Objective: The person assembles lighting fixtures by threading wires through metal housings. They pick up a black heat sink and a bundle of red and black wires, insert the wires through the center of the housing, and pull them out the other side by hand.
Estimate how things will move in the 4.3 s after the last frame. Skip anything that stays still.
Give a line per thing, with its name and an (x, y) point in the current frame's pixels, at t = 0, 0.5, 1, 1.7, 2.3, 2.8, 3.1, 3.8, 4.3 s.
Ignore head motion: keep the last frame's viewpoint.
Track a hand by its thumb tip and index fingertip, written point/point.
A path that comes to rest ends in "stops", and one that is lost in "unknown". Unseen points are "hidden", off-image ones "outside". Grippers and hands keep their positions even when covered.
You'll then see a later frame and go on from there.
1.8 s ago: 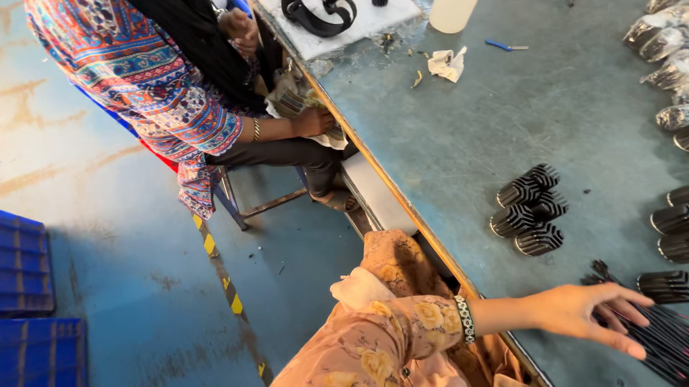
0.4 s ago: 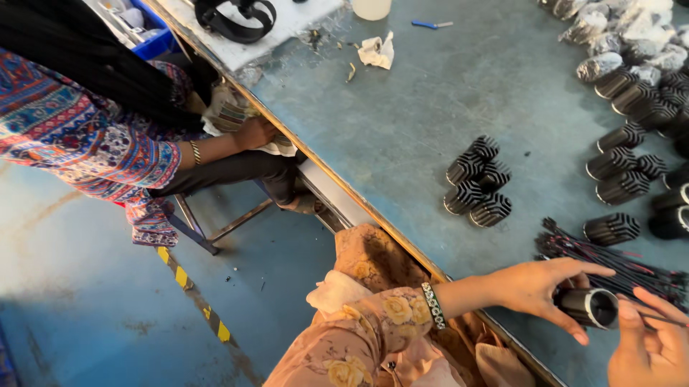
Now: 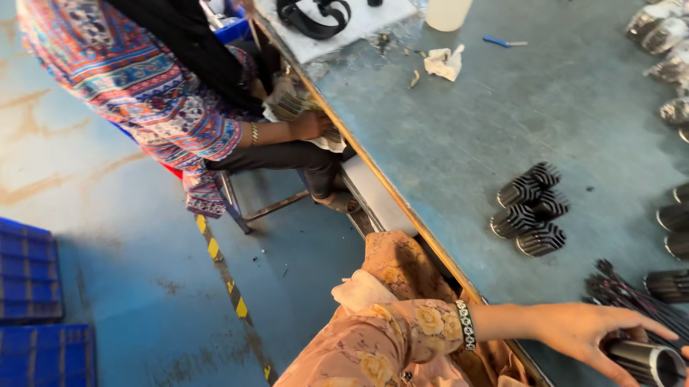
black finned heat sink: (646, 363) (650, 344) (672, 358) (681, 370) outside outside outside (628, 354) (607, 361)
black wire with red tip: hidden outside outside outside outside outside outside outside (673, 378)
left hand: (625, 383)/(663, 335) (623, 381)/(653, 320) (625, 380)/(651, 316) (624, 377)/(644, 312) (629, 342)/(634, 311) (617, 338)/(627, 322) (622, 370)/(645, 333) outside/(629, 357) (603, 386)/(625, 359)
right hand: (652, 331)/(651, 332) (684, 365)/(680, 369) (683, 374)/(682, 367) (687, 376)/(684, 375) outside outside outside (655, 360)/(660, 372) (643, 333)/(652, 341)

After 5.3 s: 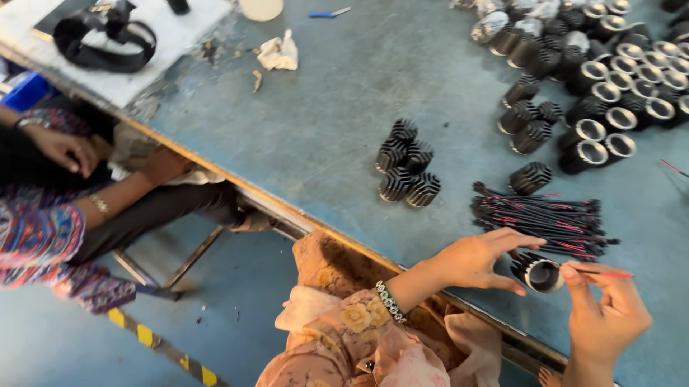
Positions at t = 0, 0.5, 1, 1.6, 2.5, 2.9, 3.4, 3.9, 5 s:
black finned heat sink: (535, 272) (512, 272) (511, 268) (597, 273) outside outside stops
black wire with red tip: (598, 273) (552, 264) (555, 267) (656, 279) hidden hidden hidden hidden hidden
black finned heat sink: (530, 177) (530, 177) (530, 177) (530, 177) (530, 177) (530, 177) (522, 172) (458, 190) (459, 193)
left hand: (523, 298)/(542, 243) (518, 309)/(540, 252) (519, 299)/(524, 249) (524, 292)/(534, 224) (522, 255)/(528, 236) (515, 241)/(519, 227) (491, 214)/(492, 201) (447, 179)/(473, 177) (446, 177)/(471, 183)
right hand: (569, 274)/(576, 273) (532, 265)/(540, 265) (533, 260)/(544, 261) (626, 272)/(636, 279) outside (624, 216)/(617, 211) (520, 184)/(548, 158) (496, 222)/(512, 206) (524, 215)/(528, 210)

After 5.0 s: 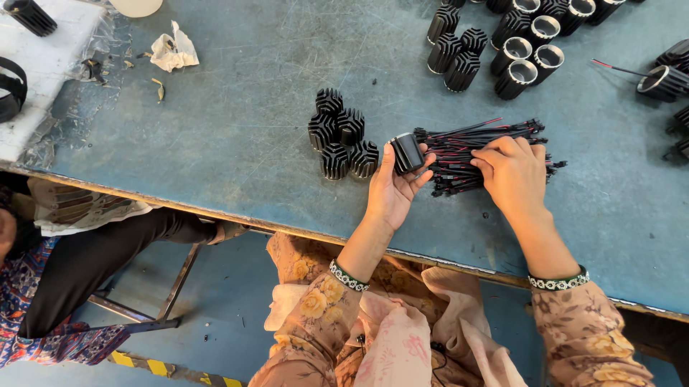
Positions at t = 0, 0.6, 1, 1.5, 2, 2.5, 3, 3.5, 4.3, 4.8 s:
black finned heat sink: (406, 154) (407, 155) (406, 155) (404, 154) (404, 156) (404, 155) (419, 173) (417, 173) (417, 173) (421, 163)
black wire with red tip: hidden (503, 131) (530, 124) (510, 153) (472, 157) (452, 207) (482, 202) (424, 260) (413, 265) (495, 215)
left hand: (385, 145)/(414, 142) (386, 147)/(416, 144) (385, 147)/(416, 145) (382, 147)/(417, 145) (380, 147)/(416, 146) (380, 147)/(415, 145) (436, 183)/(413, 143) (419, 224)/(416, 210) (394, 197)/(404, 190) (423, 178)/(408, 138)
right hand: (474, 160)/(477, 153) (505, 141)/(513, 138) (524, 136)/(531, 136) (490, 150)/(496, 145) (480, 177)/(480, 173) (450, 222)/(444, 199) (470, 237)/(479, 209) (425, 320)/(423, 264) (417, 276)/(414, 267) (481, 241)/(482, 236)

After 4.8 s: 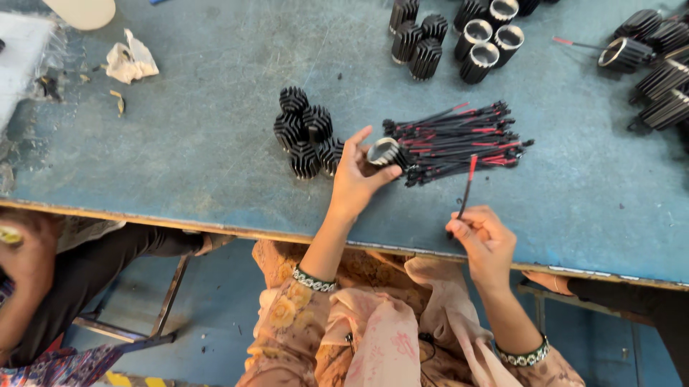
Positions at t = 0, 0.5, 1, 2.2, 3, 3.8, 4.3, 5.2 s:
black finned heat sink: (386, 154) (375, 150) (380, 141) (382, 144) (395, 150) (401, 152) (417, 164) (438, 164)
black wire with red tip: (465, 198) (424, 207) (421, 206) (423, 201) (426, 201) (422, 188) (415, 155) (462, 143)
left hand: (391, 168)/(373, 130) (349, 142)/(391, 145) (356, 153)/(383, 124) (371, 149)/(391, 145) (392, 160)/(400, 149) (400, 166)/(404, 148) (419, 182)/(421, 152) (443, 192)/(435, 152)
right hand: (454, 225)/(454, 220) (437, 239)/(440, 234) (438, 232)/(435, 230) (439, 227)/(436, 225) (435, 224)/(432, 219) (425, 204)/(429, 203) (432, 197)/(448, 184) (453, 143)/(459, 144)

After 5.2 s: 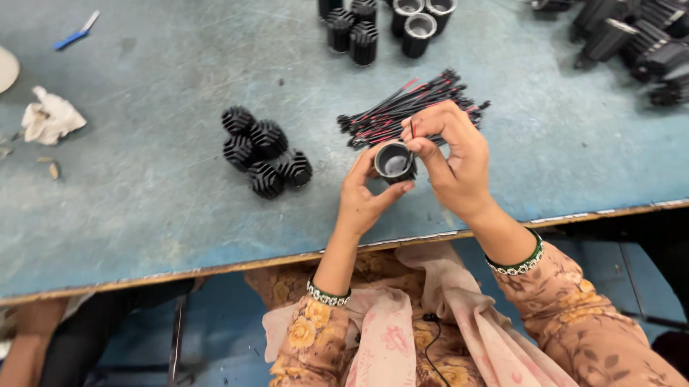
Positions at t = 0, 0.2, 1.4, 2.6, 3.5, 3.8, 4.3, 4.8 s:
black finned heat sink: (395, 163) (411, 165) (550, 20) (546, 34) stops
black finned heat sink: (364, 43) (364, 43) (364, 43) (364, 43) (364, 80) (356, 147) (328, 150) (330, 150)
left hand: (410, 185)/(392, 146) (416, 190)/(401, 146) (392, 164)/(395, 154) (390, 176)/(386, 164) (363, 161)/(356, 137) (360, 164)/(357, 142) (315, 158)/(340, 146) (317, 162)/(335, 143)
right hand: (404, 139)/(410, 139) (416, 129)/(423, 131) outside (305, 187)/(300, 146) (363, 90)/(370, 62) (377, 127)/(358, 137) (442, 145)/(441, 143) (420, 117)/(424, 109)

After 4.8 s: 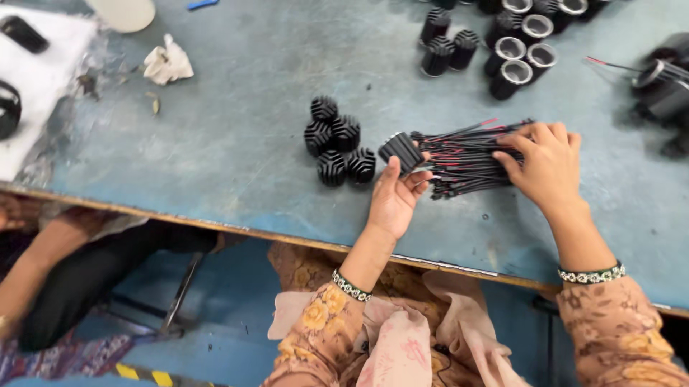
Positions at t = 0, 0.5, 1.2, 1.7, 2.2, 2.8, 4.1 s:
black finned heat sink: (402, 154) (407, 153) (425, 179) (459, 232) (419, 160) (401, 158) (404, 160)
black wire with red tip: hidden (471, 154) (388, 156) (402, 172) (507, 147) (448, 203) (446, 206)
left hand: (390, 160)/(410, 148) (396, 159)/(416, 156) (403, 191)/(442, 177) (435, 246)/(478, 225) (409, 167)/(432, 152) (382, 151)/(419, 168) (381, 156)/(423, 153)
right hand: (499, 147)/(505, 141) (491, 160)/(488, 149) (425, 178)/(412, 162) (419, 159)/(412, 154) (511, 170)/(504, 158) (460, 239)/(454, 222) (456, 233)/(459, 224)

